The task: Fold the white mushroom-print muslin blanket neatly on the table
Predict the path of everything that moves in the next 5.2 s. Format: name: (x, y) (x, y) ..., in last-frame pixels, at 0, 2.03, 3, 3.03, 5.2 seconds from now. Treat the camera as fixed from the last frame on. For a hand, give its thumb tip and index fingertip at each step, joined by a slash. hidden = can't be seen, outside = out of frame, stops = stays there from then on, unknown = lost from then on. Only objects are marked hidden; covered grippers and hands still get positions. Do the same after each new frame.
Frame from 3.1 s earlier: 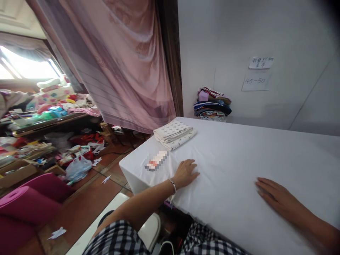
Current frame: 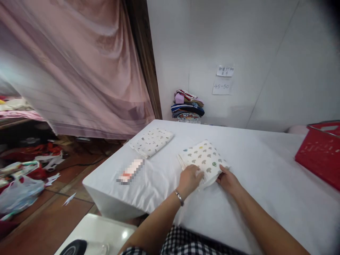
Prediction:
white mushroom-print muslin blanket: (204, 161) (217, 169) (224, 165) (224, 167) (236, 168)
left hand: (202, 173)/(202, 173) (196, 172)/(193, 163) (160, 138)/(154, 130) (161, 138)/(155, 130) (185, 121)/(179, 106)
right hand: (219, 166)/(216, 164) (277, 197)/(276, 189) (292, 156)/(284, 150) (292, 157)/(286, 151) (291, 127)/(293, 119)

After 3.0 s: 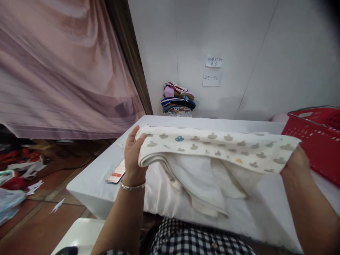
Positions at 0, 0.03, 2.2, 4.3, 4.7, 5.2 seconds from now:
white mushroom-print muslin blanket: (212, 157) (213, 159) (224, 159) (212, 161) (212, 163) (203, 151)
left hand: (146, 135)/(139, 127) (148, 135)/(141, 127) (172, 115)/(164, 100) (203, 174)/(213, 185) (195, 170)/(200, 179) (186, 132)/(186, 133)
right hand: (274, 143)/(267, 137) (274, 144)/(269, 139) (273, 115)/(275, 107) unknown

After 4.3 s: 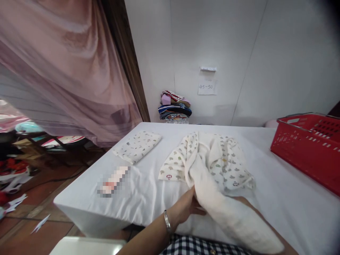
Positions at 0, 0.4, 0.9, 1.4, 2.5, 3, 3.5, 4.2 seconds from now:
white mushroom-print muslin blanket: (208, 169) (207, 171) (200, 159) (215, 140) hidden (205, 169) (217, 175) (198, 165)
left hand: (199, 183)/(209, 194) (191, 178)/(196, 188) (182, 140)/(182, 140) (192, 113)/(192, 117) unknown

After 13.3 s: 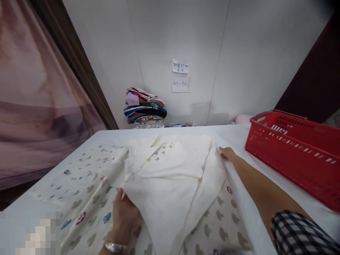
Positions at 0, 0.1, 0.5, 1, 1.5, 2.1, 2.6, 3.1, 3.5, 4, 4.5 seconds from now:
white mushroom-print muslin blanket: (170, 191) (169, 188) (160, 199) (152, 202) (149, 203) (149, 203) (148, 207) (151, 210) (153, 210) (156, 218) (170, 208)
left hand: (129, 188)/(134, 186) (127, 186)/(134, 184) (137, 184)/(140, 181) (130, 214)/(132, 206) (130, 208)/(133, 207) (131, 215)/(132, 209) (153, 219)/(152, 220) (163, 221)/(162, 222) (176, 221)/(180, 223) (168, 180)/(167, 165) (170, 168)/(176, 163)

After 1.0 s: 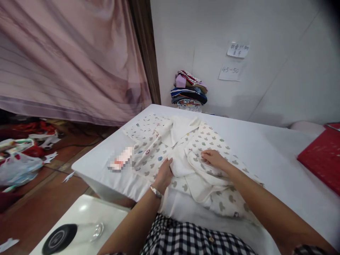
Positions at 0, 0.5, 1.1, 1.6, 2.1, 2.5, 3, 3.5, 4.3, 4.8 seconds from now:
white mushroom-print muslin blanket: (189, 159) (187, 159) (188, 158) (193, 157) (196, 158) (197, 158) (198, 164) (205, 165) (214, 166) (219, 158)
left hand: (175, 159)/(175, 156) (175, 156)/(176, 157) (176, 159)/(177, 157) (196, 164)/(193, 165) (203, 167)/(201, 168) (214, 170)/(216, 173) (206, 148)/(208, 137) (206, 143)/(212, 141) (220, 146)/(223, 134) (221, 115)/(215, 115)
right hand: (201, 154)/(200, 156) (190, 171)/(190, 164) (193, 169)/(193, 171) (203, 167)/(198, 163) (209, 179)/(202, 167) (213, 172)/(212, 169) (255, 187)/(250, 181) outside outside unknown

